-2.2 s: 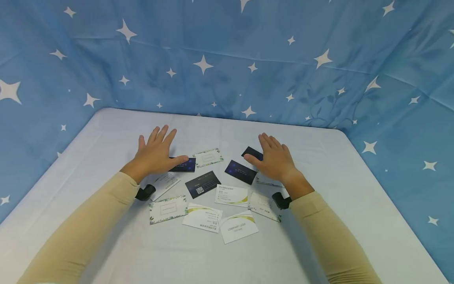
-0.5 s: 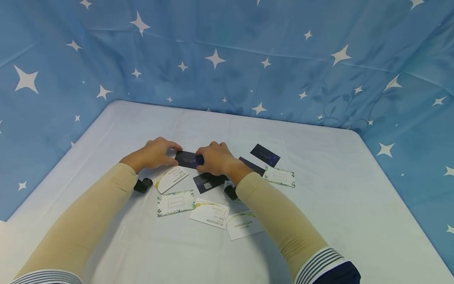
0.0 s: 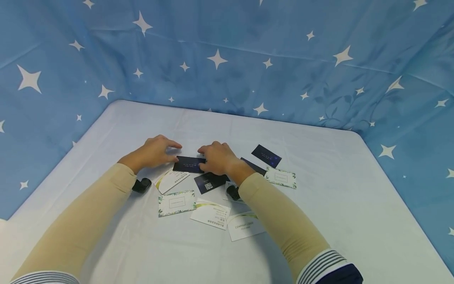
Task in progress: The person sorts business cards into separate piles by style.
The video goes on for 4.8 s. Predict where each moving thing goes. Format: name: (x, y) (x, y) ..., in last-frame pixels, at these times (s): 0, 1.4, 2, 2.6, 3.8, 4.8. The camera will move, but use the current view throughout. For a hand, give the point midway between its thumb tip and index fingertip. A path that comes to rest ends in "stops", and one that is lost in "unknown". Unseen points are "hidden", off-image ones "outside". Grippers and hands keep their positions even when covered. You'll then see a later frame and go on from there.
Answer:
dark blue business card: (189, 164) (194, 133) (193, 133) (196, 133) (193, 134) (193, 134)
left hand: (183, 154) (188, 131) (188, 131) (189, 130) (195, 148) (207, 182)
right hand: (200, 159) (204, 133) (203, 132) (206, 131) (218, 155) (221, 176)

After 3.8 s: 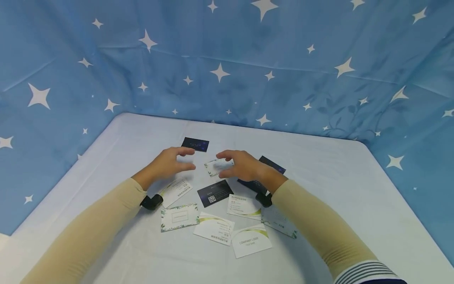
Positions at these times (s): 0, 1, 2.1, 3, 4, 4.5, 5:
dark business card with QR code: (215, 193) (214, 193) (215, 191) (203, 161) (193, 145) stops
left hand: (198, 159) (209, 193) (209, 194) (196, 159) (188, 142) stops
right hand: (221, 165) (223, 187) (222, 188) (214, 161) (204, 145) stops

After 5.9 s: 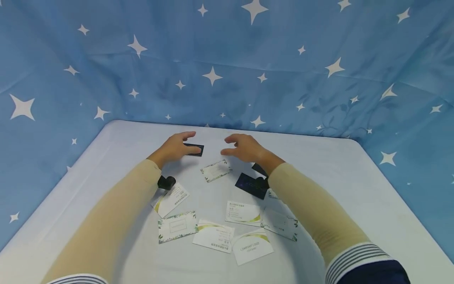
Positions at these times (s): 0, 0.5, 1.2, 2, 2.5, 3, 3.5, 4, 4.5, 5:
dark blue business card: (251, 185) (251, 185) (254, 184) (226, 163) (201, 153) (193, 148) stops
left hand: (201, 141) (242, 171) (248, 181) (219, 160) (194, 149) (186, 145) (184, 144) (184, 146) (184, 147) (193, 141)
right hand: (226, 145) (260, 180) (261, 189) (239, 164) (213, 151) (204, 148) (202, 147) (202, 147) (202, 148) (206, 145)

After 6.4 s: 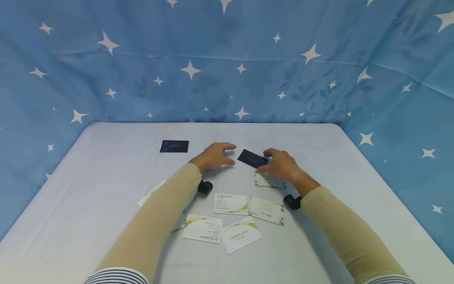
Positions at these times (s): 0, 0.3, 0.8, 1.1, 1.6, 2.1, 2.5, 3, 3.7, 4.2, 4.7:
dark blue business card: (253, 159) (251, 161) (248, 164) (248, 163) (248, 163) (248, 160) (244, 159) (229, 154) (202, 144) (191, 141) (179, 141)
left hand: (239, 154) (241, 157) (243, 162) (243, 162) (243, 160) (243, 160) (238, 158) (224, 152) (198, 143) (186, 140) (174, 140)
right hand: (265, 160) (263, 162) (259, 163) (258, 162) (256, 162) (256, 160) (253, 160) (244, 154) (218, 143) (205, 140) (193, 140)

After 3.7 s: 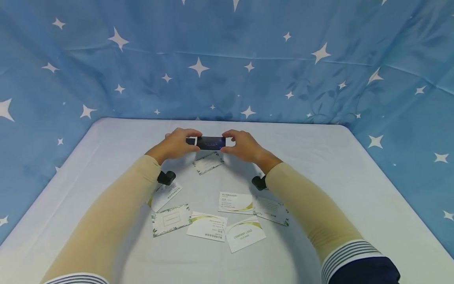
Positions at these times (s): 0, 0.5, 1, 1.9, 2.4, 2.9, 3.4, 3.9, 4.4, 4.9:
dark blue business card: (211, 143) (198, 139) (187, 139) (178, 142) stops
white leaf-bordered business card: (208, 163) (208, 163) (208, 163) (208, 163) (208, 163) (208, 163) (208, 164) (209, 165) (212, 160) (211, 146)
left hand: (204, 142) (192, 137) (181, 137) (174, 141) (174, 142) (186, 142) (204, 161) (206, 166) (206, 159) (206, 145)
right hand: (225, 142) (212, 138) (200, 138) (192, 142) (193, 143) (202, 145) (218, 160) (222, 162) (225, 157) (224, 144)

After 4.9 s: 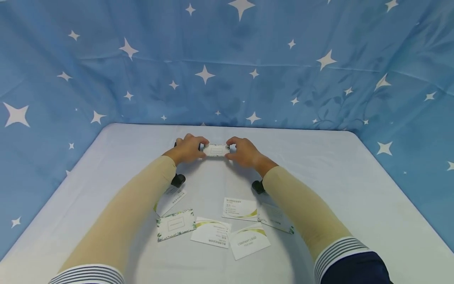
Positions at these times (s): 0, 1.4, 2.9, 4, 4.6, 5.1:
white leaf-bordered business card: (281, 189) (281, 189) (281, 189) (276, 187) (249, 167) (226, 153)
left hand: (211, 150) (209, 149) (258, 172) (272, 184) (244, 165) (220, 152)
right hand: (228, 149) (227, 149) (272, 171) (291, 190) (266, 169) (240, 153)

